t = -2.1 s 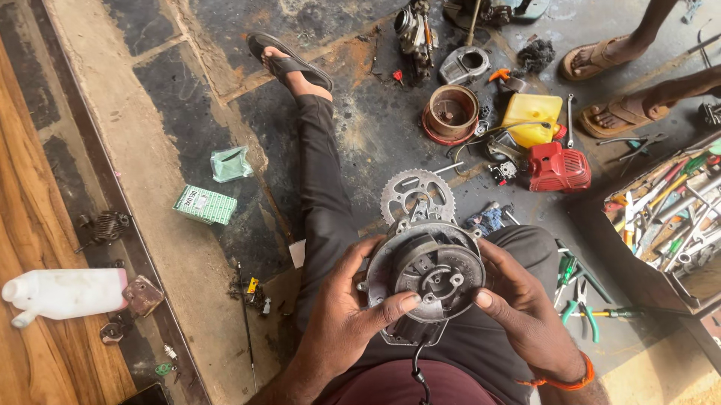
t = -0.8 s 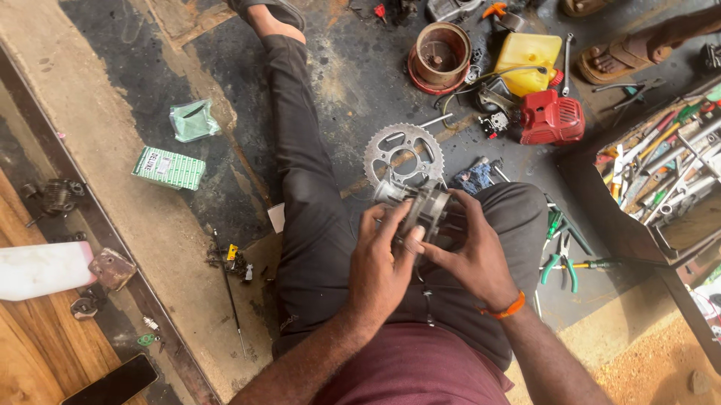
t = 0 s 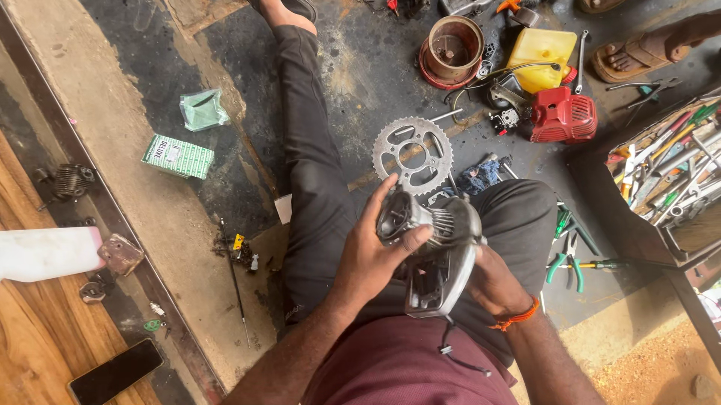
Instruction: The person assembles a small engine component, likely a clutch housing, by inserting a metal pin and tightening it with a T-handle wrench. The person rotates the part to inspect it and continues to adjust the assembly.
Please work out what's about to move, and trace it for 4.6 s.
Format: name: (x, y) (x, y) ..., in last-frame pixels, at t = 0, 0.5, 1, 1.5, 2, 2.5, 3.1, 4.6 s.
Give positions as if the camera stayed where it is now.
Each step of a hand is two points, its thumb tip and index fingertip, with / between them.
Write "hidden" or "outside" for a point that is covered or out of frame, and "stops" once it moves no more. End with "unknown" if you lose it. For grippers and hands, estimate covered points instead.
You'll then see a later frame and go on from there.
small engine block with flywheel: (437, 245) (429, 252) (429, 252) (428, 258) (426, 249) (428, 251) (435, 254) (431, 257)
left hand: (426, 233)/(395, 177) (409, 224)/(408, 201) (410, 225)/(412, 199) (408, 229)/(414, 201) (407, 218)/(410, 199) (413, 220)/(416, 201) (415, 219)/(420, 202) (393, 215)/(414, 216)
right hand: (472, 243)/(440, 237) (456, 273)/(461, 226) (475, 259)/(460, 233) (473, 232)/(430, 277) (444, 288)/(467, 225) (446, 285)/(480, 223) (464, 282)/(487, 229) (443, 276)/(460, 238)

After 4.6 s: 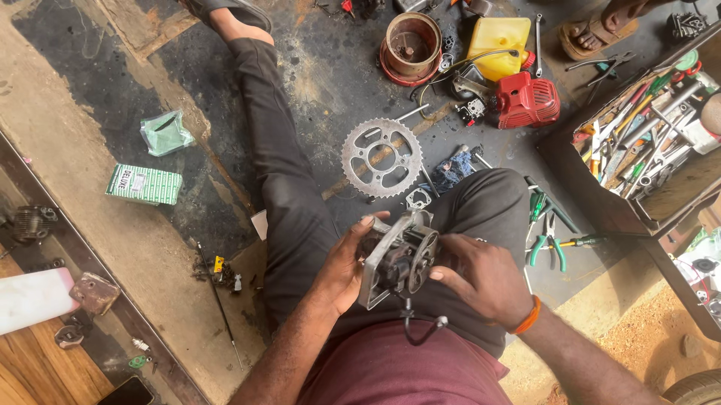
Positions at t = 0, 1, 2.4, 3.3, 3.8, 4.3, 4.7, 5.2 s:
small engine block with flywheel: (400, 259) (372, 195) (367, 133) (378, 131) stops
left hand: (364, 219)/(388, 216) (363, 171)/(396, 177) (304, 265)/(262, 259) (210, 287)/(202, 285) (126, 366)/(122, 368) (143, 347)/(124, 357) (137, 349)/(127, 350) (240, 325)/(242, 332)
right hand: (421, 273)/(435, 233) (388, 239)/(396, 157) (356, 161)/(368, 155) (446, 160)/(458, 157) unknown

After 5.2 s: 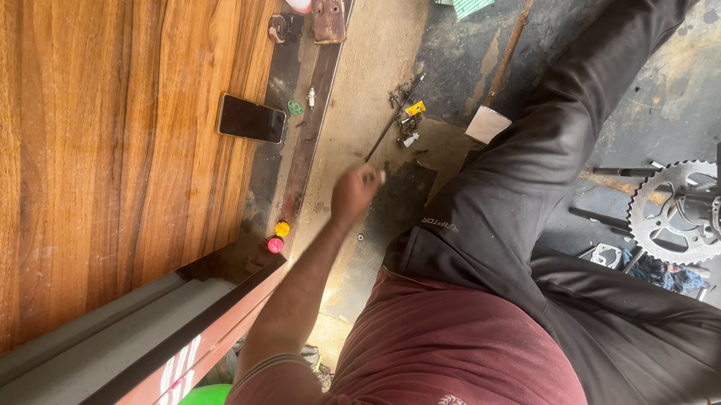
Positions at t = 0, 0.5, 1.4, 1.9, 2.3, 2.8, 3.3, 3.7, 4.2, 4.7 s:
small metal nut: hidden hidden (665, 258) hidden hidden hidden hidden hidden (610, 229) (683, 267)
small metal washer: hidden hidden (672, 262) outside outside outside outside outside outside outside
left hand: (379, 171)/(373, 177) (369, 230)/(373, 218) (669, 258)/(656, 254) (663, 217)/(622, 221) (608, 213)/(575, 219) (630, 212)/(612, 209) (632, 217)/(618, 212) (618, 212)/(604, 209) (619, 221)/(636, 219) (684, 265)/(698, 263)

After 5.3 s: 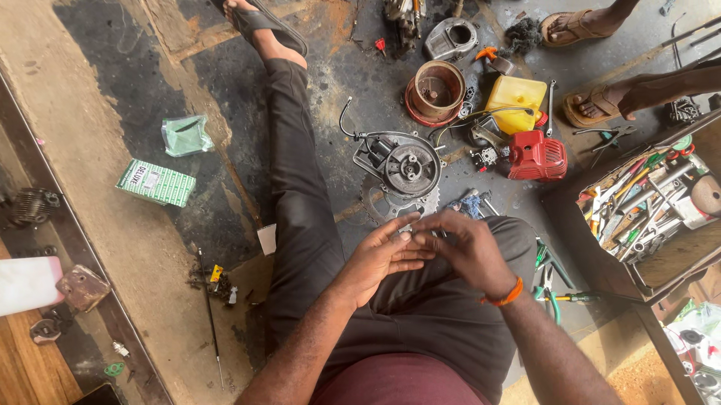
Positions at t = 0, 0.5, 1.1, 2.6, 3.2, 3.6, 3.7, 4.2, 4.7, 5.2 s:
small metal nut: (410, 234) (410, 203) (410, 168) stops
left hand: (405, 234)/(418, 219) (375, 245)/(371, 237) (375, 240)/(370, 229) (405, 207)/(393, 183) (425, 208)/(406, 170) (421, 206)/(405, 168) stops
right hand: (424, 237)/(420, 222) (419, 173)/(416, 165) (422, 174)/(415, 166) (425, 181)/(423, 165) (416, 193)/(417, 168) stops

